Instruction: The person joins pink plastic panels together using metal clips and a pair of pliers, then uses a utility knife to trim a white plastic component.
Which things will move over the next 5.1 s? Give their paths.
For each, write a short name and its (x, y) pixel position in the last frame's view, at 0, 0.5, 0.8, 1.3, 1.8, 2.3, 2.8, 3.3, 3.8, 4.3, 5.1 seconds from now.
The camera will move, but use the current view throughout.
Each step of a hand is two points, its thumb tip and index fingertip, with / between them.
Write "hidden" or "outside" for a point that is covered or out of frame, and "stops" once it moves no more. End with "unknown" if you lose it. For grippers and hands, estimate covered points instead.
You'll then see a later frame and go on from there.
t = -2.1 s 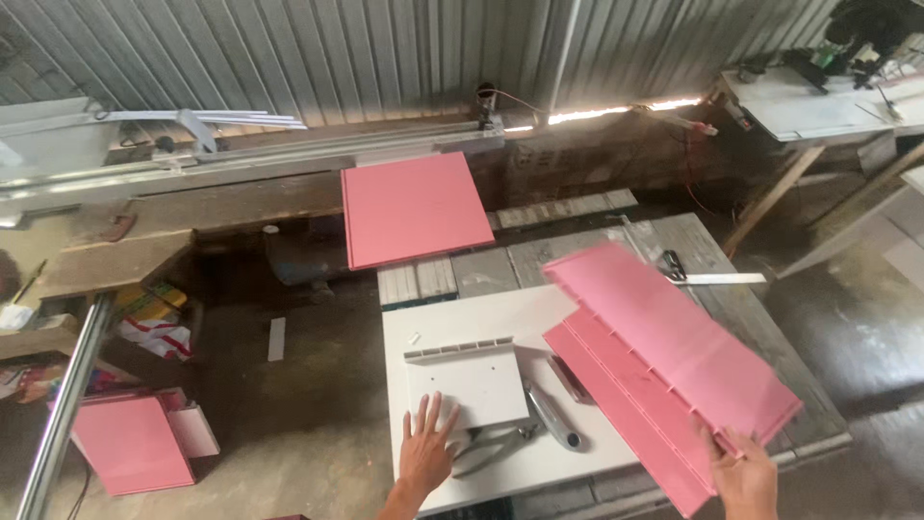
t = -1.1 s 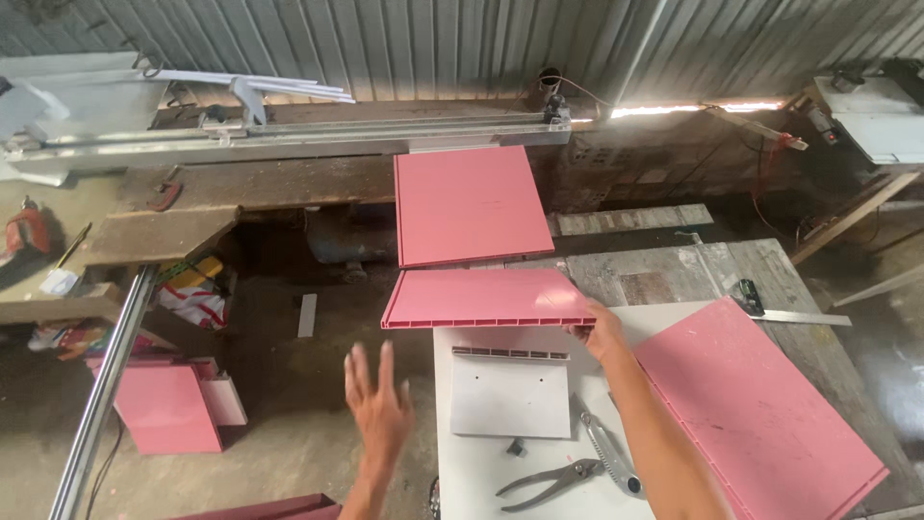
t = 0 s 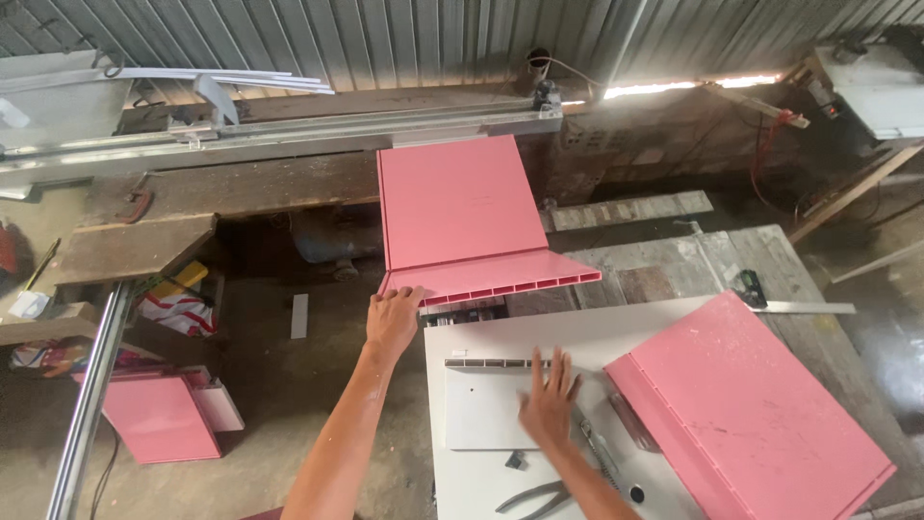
pink hollow plastic panel: (488, 276) (488, 273) (488, 279) (490, 282) (488, 280) (499, 323) (493, 308) (505, 335) (544, 381) (522, 367) (528, 338)
white plastic component: (501, 404) (503, 400) (503, 364) (491, 347) (502, 377) (508, 378) (511, 389) (509, 390) (519, 405) (530, 404) (528, 408)
left hand: (402, 308)/(429, 291) (405, 305)/(429, 289) (414, 315)/(425, 305) (416, 318)/(426, 309) (416, 316)/(426, 307) (415, 357)/(426, 345) (403, 334)/(410, 326) (427, 366)/(435, 358) (443, 397)/(446, 386) (476, 382)/(464, 365) (492, 334)/(468, 320)
right hand: (518, 389)/(540, 346) (515, 406)/(563, 396) (518, 363)/(563, 349) (526, 336)/(553, 330) (556, 368)/(553, 365) (565, 362)/(553, 371) (571, 368)/(556, 377) (571, 362)/(556, 371) (580, 380)/(564, 385) (581, 370)/(555, 381) (614, 486)/(619, 448)

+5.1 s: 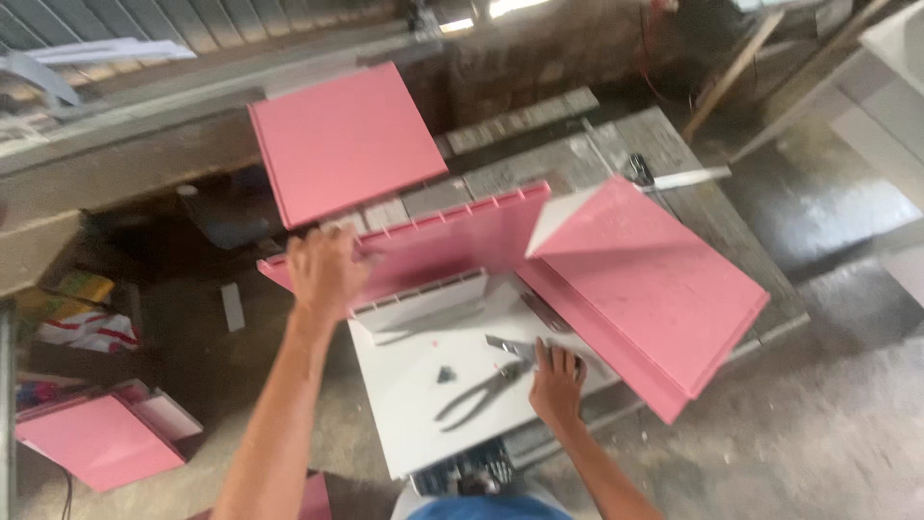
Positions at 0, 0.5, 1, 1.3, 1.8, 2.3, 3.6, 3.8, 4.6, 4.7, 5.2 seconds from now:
pink hollow plastic panel: (419, 253) (409, 262) (411, 267) (414, 268) (413, 274) (419, 268) (412, 273) stops
metal pliers: (487, 390) (479, 389) (510, 369) (512, 274) (462, 225) (448, 217) (416, 241) (440, 230) (459, 302) (493, 312) (484, 261)
left hand: (382, 255)/(354, 248) (394, 264)/(369, 245) (418, 250)/(385, 232) (418, 248)/(379, 231) (408, 251)/(378, 231) (411, 253)/(384, 243) (419, 261)/(388, 257) (419, 263)/(388, 259) (415, 263)/(384, 257) (415, 263)/(383, 256) (418, 268)/(389, 263)
right hand: (540, 374)/(539, 340) (455, 388)/(482, 373) (502, 380)/(510, 363) (502, 319)/(514, 331) (496, 234)/(507, 233) (498, 204)/(499, 207) (422, 238)/(471, 209) (458, 219)/(504, 215) (505, 306)/(534, 301) (532, 320)/(548, 317) (543, 245)/(542, 244)

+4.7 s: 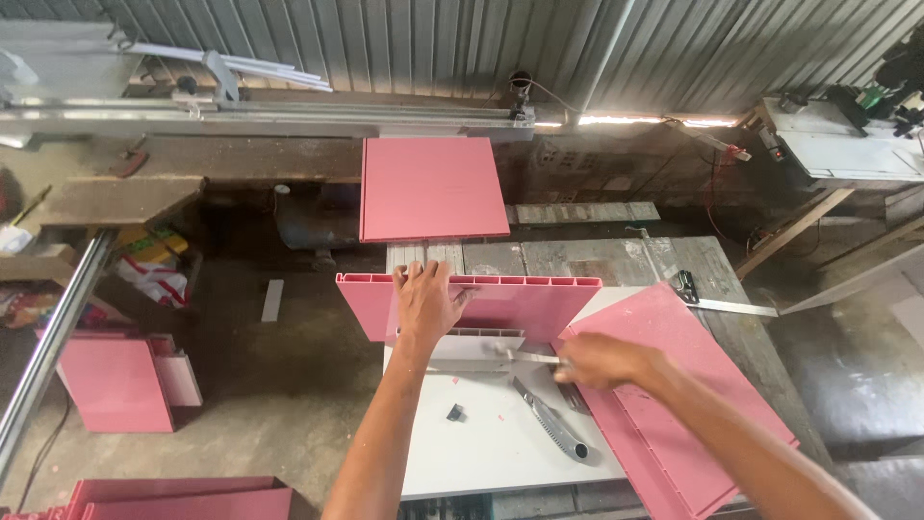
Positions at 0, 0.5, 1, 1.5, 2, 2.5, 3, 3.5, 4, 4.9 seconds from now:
metal pliers: (531, 357) (535, 311) (515, 303) (504, 301) (510, 282) (492, 285) (499, 285) (496, 265) (526, 367) (530, 298)
right hand: (564, 377)/(579, 379) (590, 313)/(589, 313) (574, 304)/(572, 307) (564, 312)/(569, 313) (559, 282)/(559, 284) (531, 286)/(530, 282) (510, 288)/(544, 289) (469, 265)/(487, 277) (572, 386)/(578, 373) (587, 317)/(581, 328)

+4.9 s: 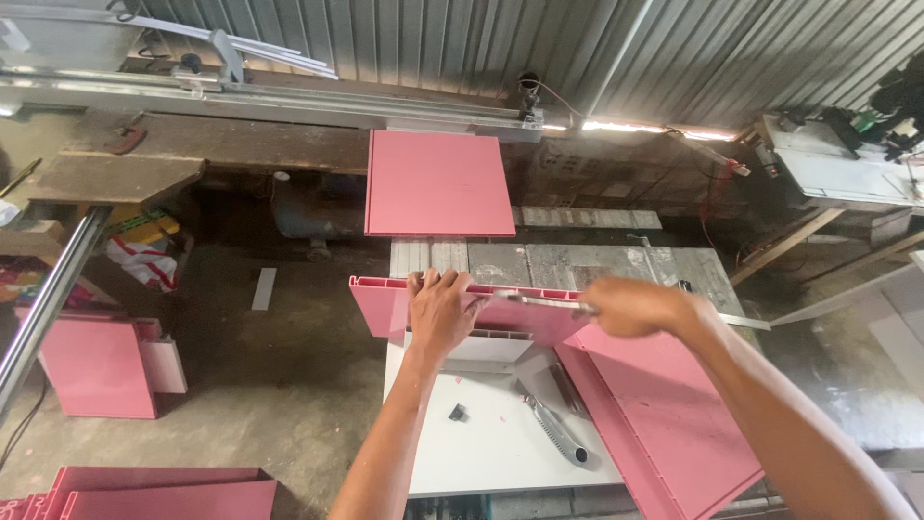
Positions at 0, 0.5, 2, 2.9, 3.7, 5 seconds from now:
pink hollow plastic panel: (481, 309) (481, 313) (483, 318) (481, 317) (387, 314) (484, 306)
metal pliers: (546, 302) (510, 292) (507, 300) (489, 304) (485, 269) (518, 422)
right hand: (603, 324)/(595, 334) (583, 300)/(585, 305) (562, 308)/(568, 306) (528, 312)/(539, 306) (450, 303)/(483, 293) (516, 443)/(530, 453)

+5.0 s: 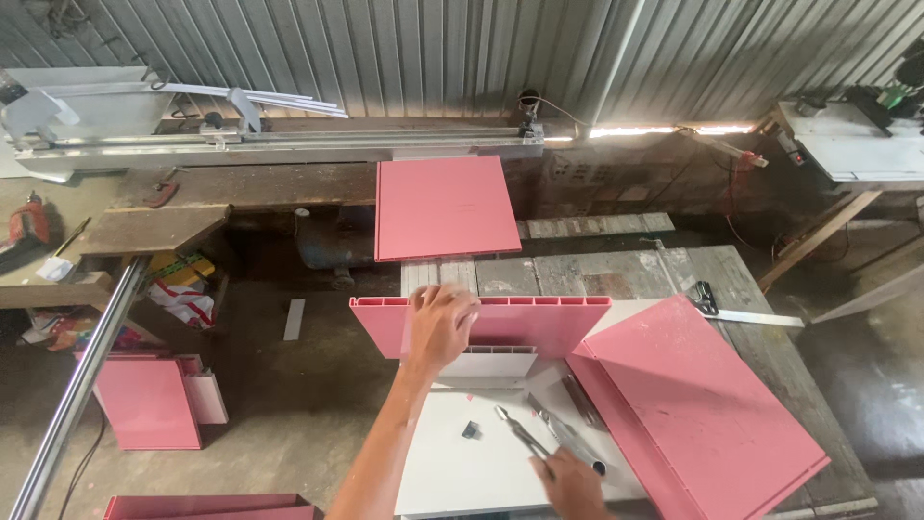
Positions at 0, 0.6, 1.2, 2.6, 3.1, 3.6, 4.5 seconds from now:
metal pliers: (527, 438) (503, 433) (507, 441) stops
silver utility knife: (569, 438) (569, 438) (566, 432) (535, 404) (536, 394) (538, 392) (544, 383)
left hand: (471, 310)/(477, 309) (478, 300)/(476, 299) (492, 340)/(479, 306) (482, 366)/(479, 355) (478, 356)/(480, 346) stops
right hand: (533, 460)/(548, 470) (503, 455)/(519, 446) (561, 441)/(564, 426) (503, 394)/(508, 355) (495, 382)/(501, 350) stops

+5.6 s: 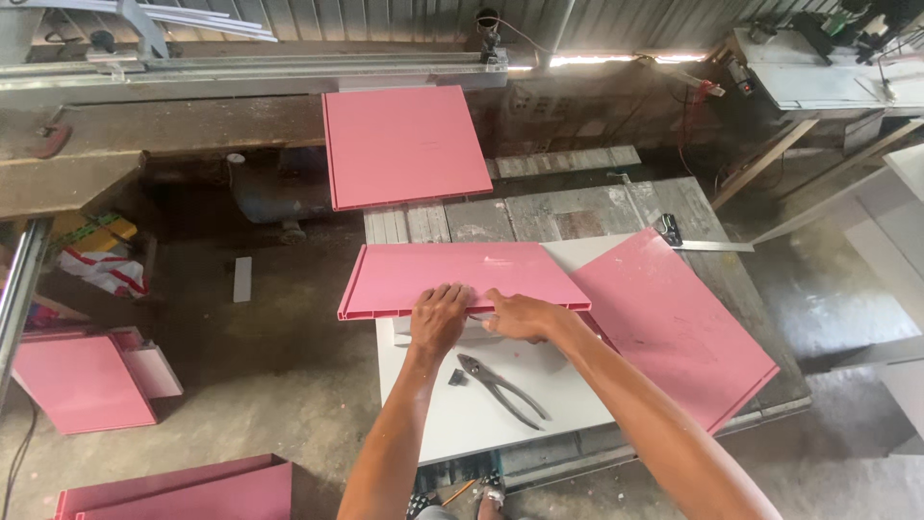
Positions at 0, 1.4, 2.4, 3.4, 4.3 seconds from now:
silver utility knife: (520, 322) (532, 328) (529, 324) (528, 322) (539, 321)
right hand: (489, 326)/(492, 309) (488, 322)/(488, 301) (491, 321)/(489, 303) (484, 318)/(487, 290) (495, 322)/(488, 301)

